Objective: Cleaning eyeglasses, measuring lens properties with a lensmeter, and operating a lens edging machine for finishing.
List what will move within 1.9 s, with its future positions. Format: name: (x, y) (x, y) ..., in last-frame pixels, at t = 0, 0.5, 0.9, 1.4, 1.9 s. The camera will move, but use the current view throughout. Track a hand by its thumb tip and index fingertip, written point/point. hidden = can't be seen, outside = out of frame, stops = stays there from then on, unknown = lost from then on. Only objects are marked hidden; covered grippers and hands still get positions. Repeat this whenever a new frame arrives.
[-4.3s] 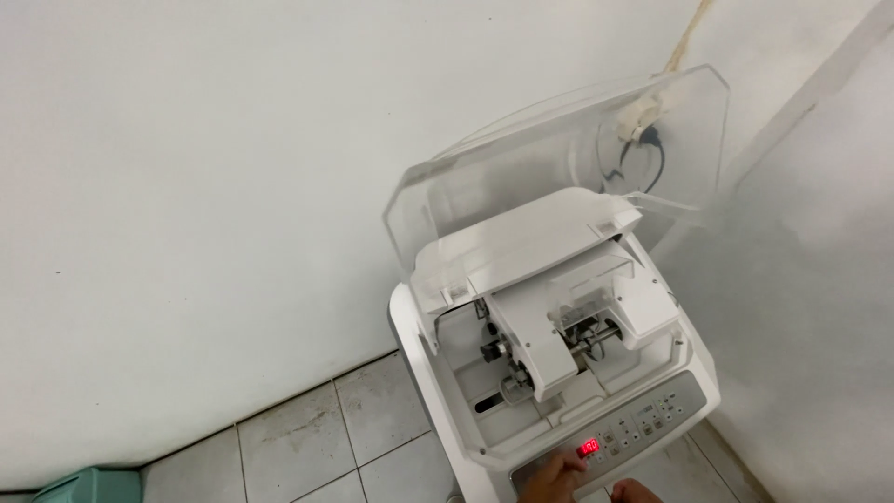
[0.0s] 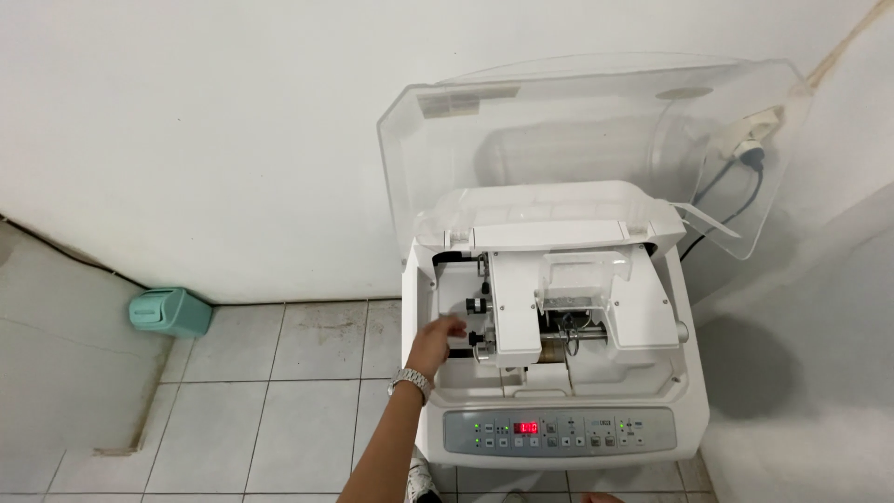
left hand: (457, 317)/(467, 328) (450, 318)/(469, 330) (449, 324)/(461, 336) (479, 332)/(476, 355) (479, 322)/(471, 354)

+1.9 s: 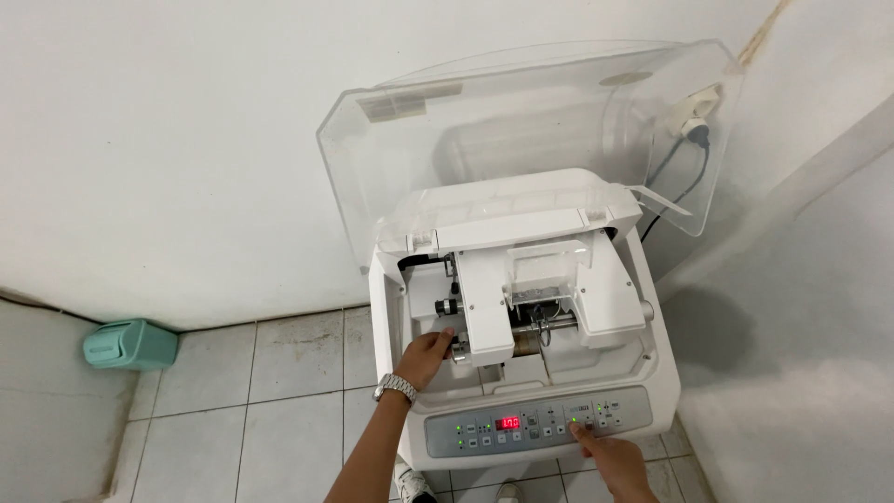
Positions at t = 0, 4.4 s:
left hand: (450, 326)/(445, 359) outside
right hand: (574, 423)/(583, 459) outside

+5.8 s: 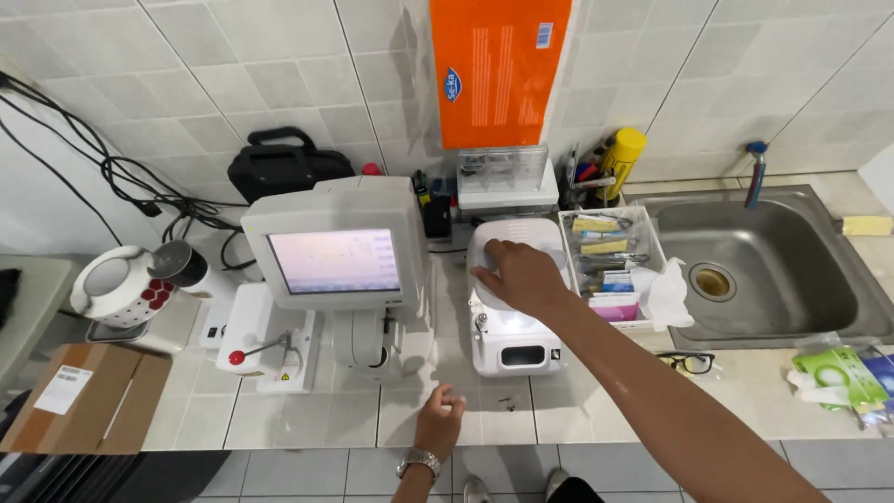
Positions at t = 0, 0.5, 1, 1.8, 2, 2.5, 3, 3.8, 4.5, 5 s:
left hand: (460, 400)/(452, 386) (485, 264)/(474, 266) (486, 268)/(469, 263) (484, 271)/(469, 261) (484, 269)/(469, 259) (459, 290)/(464, 307) (468, 312)/(483, 331) (480, 316)/(482, 325) (477, 321)/(475, 330) (479, 323)/(476, 332)
right hand: (475, 271)/(496, 263) (485, 272)/(486, 262) (490, 272)/(484, 265) (492, 275)/(488, 272) (488, 279)/(484, 271) (488, 281)/(482, 259) (476, 275)/(482, 263) (507, 340)/(507, 361) (486, 335)/(497, 354) (485, 335)/(493, 356)

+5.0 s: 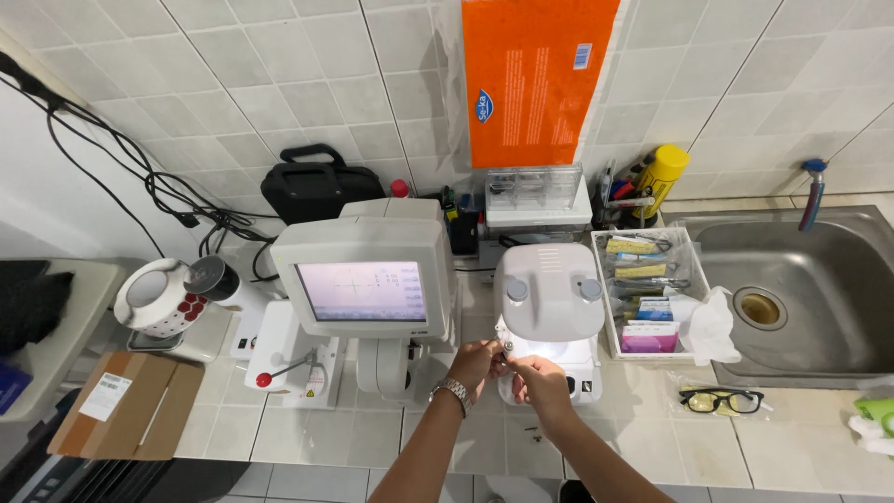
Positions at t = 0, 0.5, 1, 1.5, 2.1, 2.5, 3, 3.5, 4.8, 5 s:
black-framed eyeglasses: (721, 401) (721, 401) (721, 401) (721, 401) (721, 401) (683, 403) (652, 401) (648, 392) (635, 388) (635, 388)
round lens with metal block: hidden (498, 362) (505, 412) (654, 494) (787, 502) (732, 448) (687, 447) (674, 441) stops
crumpled white tissue: (870, 435) (870, 435) (870, 435) (870, 435) (870, 435) (870, 435) (870, 435) (870, 435) outside outside
left hand: (503, 347)/(499, 356) (500, 349)/(505, 356) (507, 411)/(503, 409) (546, 472)/(544, 432) (736, 444)/(732, 408) (639, 402)/(661, 384) (652, 414)/(650, 381) (666, 410)/(648, 373) outside outside/(877, 384)
right hand: (508, 361)/(517, 383) (509, 360)/(518, 375) (510, 415)/(528, 420) (661, 493)/(665, 499) (799, 502)/(791, 493) (742, 450)/(728, 434) (698, 448)/(694, 442) (761, 446)/(756, 432) outside outside

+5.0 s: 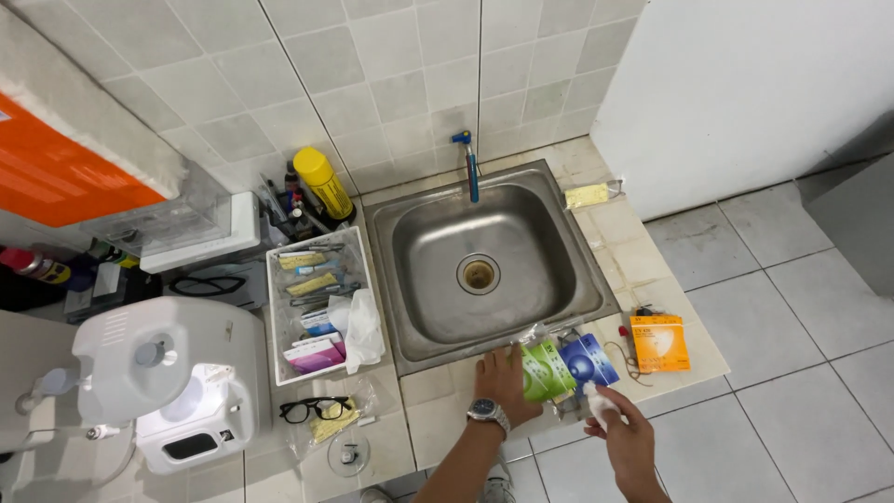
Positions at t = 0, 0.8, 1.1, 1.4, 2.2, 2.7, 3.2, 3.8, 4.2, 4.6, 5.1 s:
crumpled white tissue: (601, 407) (309, 346) (298, 334) stops
green lens envelope: hidden (460, 407) (460, 407) (460, 407) (450, 429) (451, 434) (471, 421) (459, 447) (451, 443) (465, 466) (442, 469)
green lens envelope: (545, 372) (545, 372) (545, 372) (546, 370) (523, 422) (514, 418) stops
left hand: (542, 409)/(517, 343) (348, 442)/(329, 424) (360, 479)/(346, 463) (447, 450)/(434, 425) (463, 447)/(439, 411) (431, 437)/(433, 416) (459, 403)/(461, 385) (497, 452)/(430, 384) (481, 451)/(421, 387) (492, 475)/(428, 407) (486, 468)/(405, 416)
right hand: (605, 408)/(596, 389) (321, 381)/(299, 364) (342, 398)/(329, 390) (546, 392)/(589, 358) (543, 414)/(541, 406) (520, 423)/(531, 393) (508, 416)/(507, 402) (498, 424)/(488, 431) (490, 411)/(484, 385) (485, 416)/(483, 413) (458, 414)/(446, 406)

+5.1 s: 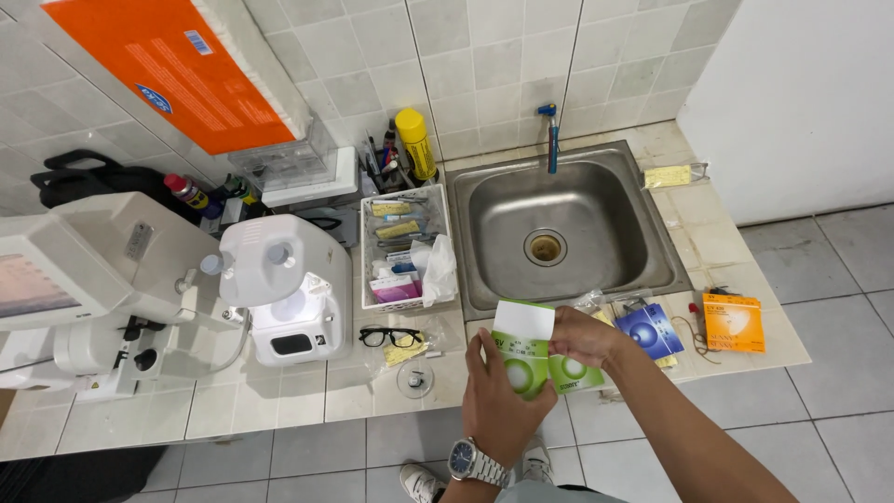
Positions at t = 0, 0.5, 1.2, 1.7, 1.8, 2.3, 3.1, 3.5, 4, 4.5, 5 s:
green lens envelope: (521, 352) (499, 356) (501, 371) (500, 362) (500, 365) (501, 372) (496, 368) (467, 384) (489, 399) (513, 395) (503, 392)
green lens envelope: (574, 367) (574, 367) (572, 362) (566, 363) (566, 363) (566, 363) (569, 359) (570, 362) (576, 360) (544, 411) (514, 412)
bagged eyeglass frame with yellow label: (594, 307) (594, 307) (594, 307) (606, 320) (604, 318) (511, 318) (513, 326) stops
clear round lens: hidden (563, 312) hidden hidden hidden hidden (541, 371) (506, 367) (503, 364) (503, 364) hidden
left hand: (550, 383)/(481, 329) (523, 385)/(487, 322) (500, 369)/(492, 350) (519, 380)/(502, 349) (517, 385)/(504, 355) (502, 390)/(495, 368) (510, 381)/(477, 371) (484, 396)/(451, 368) (509, 414)/(472, 376) (536, 415)/(481, 358) (526, 433)/(488, 359)
right hand: (526, 339)/(514, 335) (555, 303)/(553, 306) (571, 372)/(600, 369) (613, 352)/(630, 342) (622, 345)/(625, 340) (533, 314)/(530, 318) (556, 383)/(554, 375) (514, 375)/(520, 352) (563, 374)/(597, 347) (545, 402)/(529, 410) (542, 393)/(527, 359)

